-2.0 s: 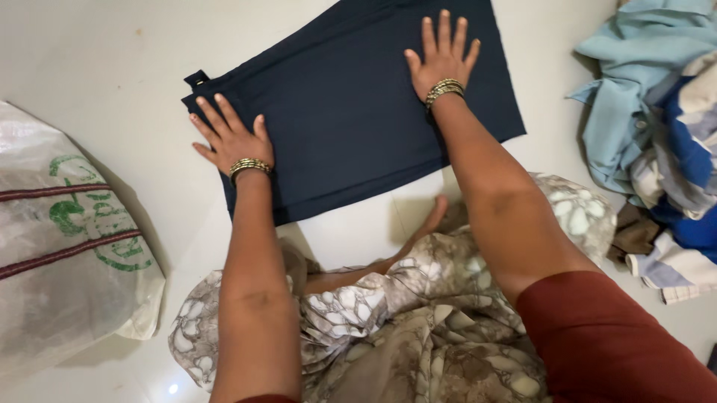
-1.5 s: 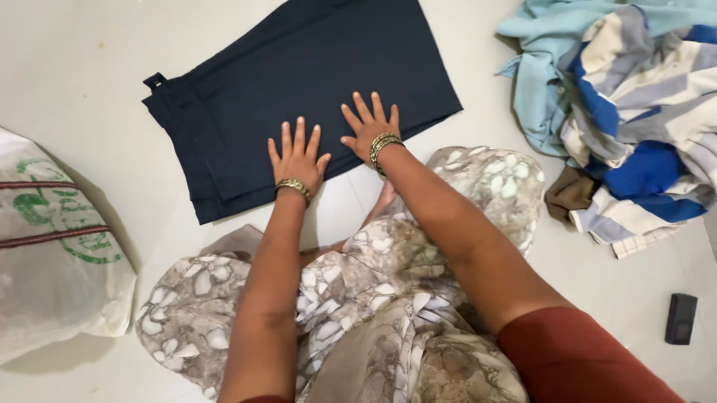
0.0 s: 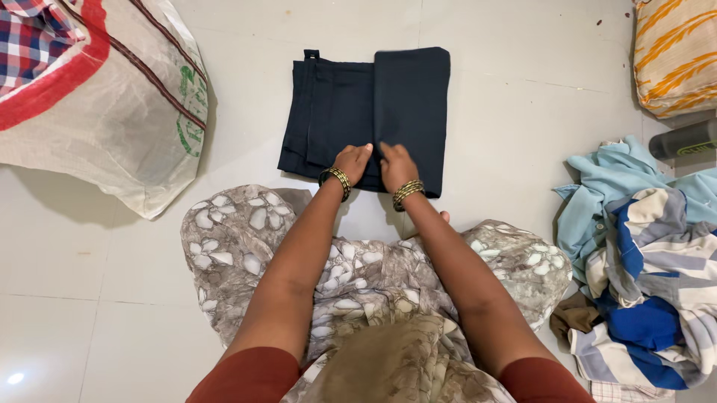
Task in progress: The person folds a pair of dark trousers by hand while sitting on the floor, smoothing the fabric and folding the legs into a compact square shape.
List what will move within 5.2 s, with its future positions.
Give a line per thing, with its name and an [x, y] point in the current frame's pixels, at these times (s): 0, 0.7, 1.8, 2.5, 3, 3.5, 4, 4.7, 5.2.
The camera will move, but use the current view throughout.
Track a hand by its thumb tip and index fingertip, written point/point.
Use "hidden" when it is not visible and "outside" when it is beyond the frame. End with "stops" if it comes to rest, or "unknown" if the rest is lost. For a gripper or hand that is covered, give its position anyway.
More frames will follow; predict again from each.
left hand: [369, 146]/[369, 154] [371, 168]/[361, 160] [391, 154]/[376, 129] [391, 130]/[373, 107] [398, 127]/[391, 102] [406, 103]/[397, 76] [398, 108]/[385, 81] [396, 160]/[390, 132] [395, 166]/[375, 141]
right hand: [385, 162]/[382, 145] [410, 158]/[407, 154] [426, 141]/[443, 134] [423, 126]/[443, 115] [399, 123]/[412, 103] [411, 89]/[415, 80] [415, 94]/[434, 78] [397, 158]/[408, 139] [415, 171]/[424, 151]

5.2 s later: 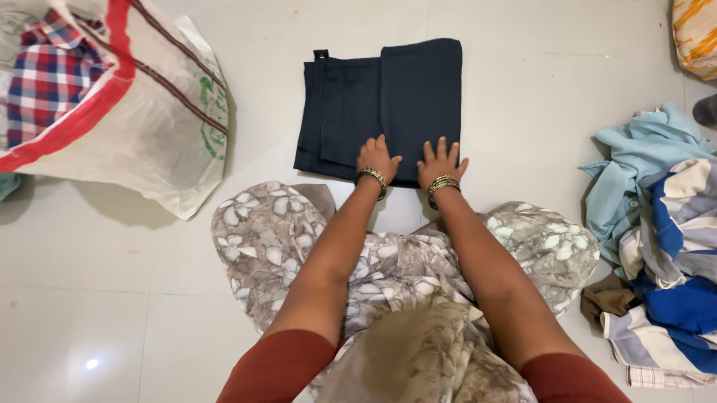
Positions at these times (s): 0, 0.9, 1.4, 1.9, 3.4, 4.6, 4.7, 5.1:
dark navy trousers: [383, 112] [359, 121] [394, 133] [408, 141] [414, 139] [396, 143] stops
left hand: [399, 159]/[378, 136] [309, 150]/[295, 151] [365, 195]/[364, 189] [325, 146]/[327, 129] [340, 125]/[323, 112] [329, 102]/[325, 96] [332, 95]/[327, 91] [327, 78]/[323, 86]
right hand: [420, 163]/[429, 142] [401, 188]/[418, 154] [472, 156]/[482, 137] [448, 173]/[479, 159] [442, 202]/[460, 196] [399, 178]/[406, 150] [398, 180]/[404, 149] [394, 176]/[401, 146]

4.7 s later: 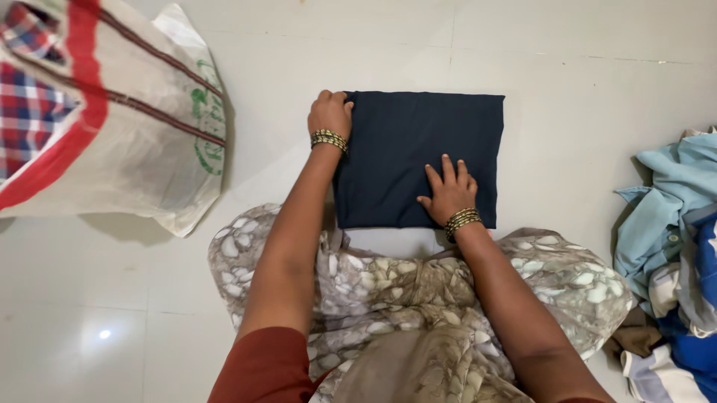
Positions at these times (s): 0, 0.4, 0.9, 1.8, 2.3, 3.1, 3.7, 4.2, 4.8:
left hand: [350, 105]/[343, 99] [343, 80]/[338, 88] [332, 83]/[329, 100] [338, 131]/[335, 128] [347, 163]/[334, 158] [345, 160]/[337, 155] [393, 184]/[392, 156] [396, 186]/[380, 157] [422, 184]/[409, 154]

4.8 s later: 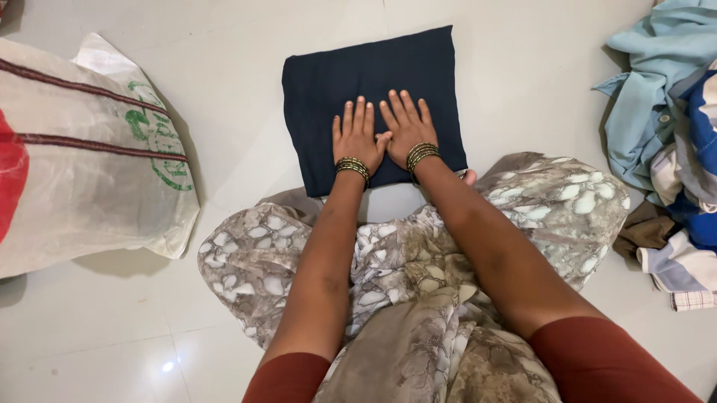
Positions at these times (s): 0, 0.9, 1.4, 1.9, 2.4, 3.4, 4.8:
left hand: [389, 132]/[367, 103] [383, 106]/[361, 79] [341, 97]/[311, 74] [364, 91]/[349, 58] [341, 76]/[311, 55] [308, 87]/[279, 65] [372, 172]/[353, 139]
right hand: [380, 133]/[384, 101] [368, 114]/[367, 83] [387, 89]/[408, 56] [367, 92]/[364, 61] [385, 74]/[404, 42] [417, 61]/[449, 33] [387, 177]/[386, 143]

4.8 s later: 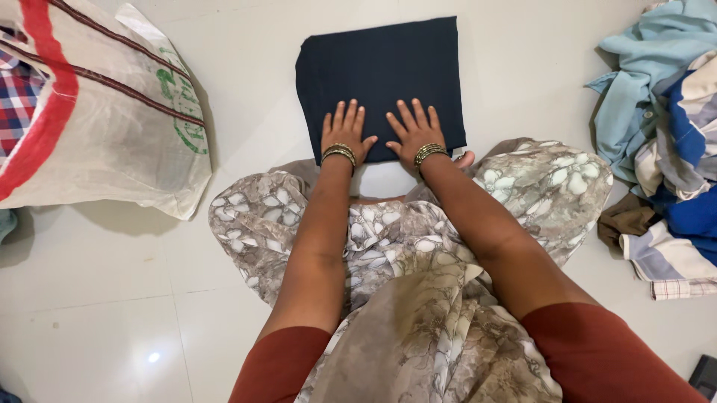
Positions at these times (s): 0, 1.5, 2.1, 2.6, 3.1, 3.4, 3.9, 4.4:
dark navy trousers: [381, 90] [384, 93] [383, 82] [381, 79] [377, 79] [367, 80] [373, 74] [393, 91]
left hand: [375, 137]/[360, 107] [344, 157]/[358, 124] [348, 140]/[359, 113] [343, 126]/[345, 122] [340, 115]/[343, 112] [339, 116]/[342, 114] [321, 99]/[324, 88] [310, 61]/[309, 38]
right hand: [388, 143]/[389, 113] [417, 170]/[410, 136] [426, 143]/[417, 123] [438, 147]/[419, 117] [412, 149]/[414, 104] [427, 132]/[422, 102] [448, 92]/[451, 77] [495, 19]/[506, 15]

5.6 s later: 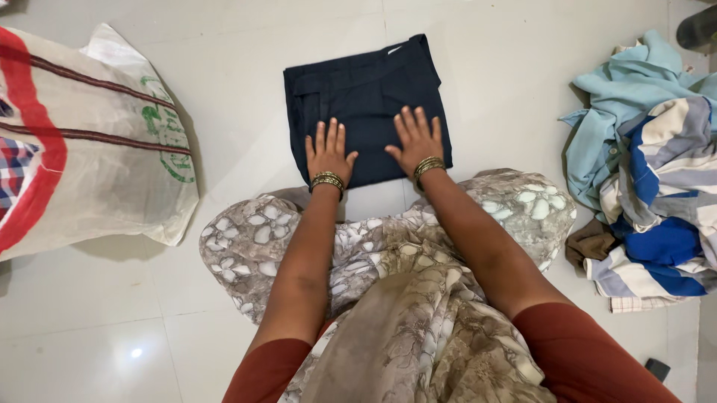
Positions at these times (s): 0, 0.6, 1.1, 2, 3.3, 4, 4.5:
left hand: [357, 152]/[341, 123] [362, 138]/[353, 108] [357, 114]/[348, 85] [367, 159]/[362, 125] [336, 166]/[311, 134] [330, 140]/[298, 116] [306, 115]/[279, 92]
right hand: [386, 146]/[398, 115] [371, 129]/[372, 100] [357, 112]/[354, 81] [387, 151]/[393, 119] [390, 164]/[393, 133] [375, 150]/[379, 123] [334, 139]/[331, 116]

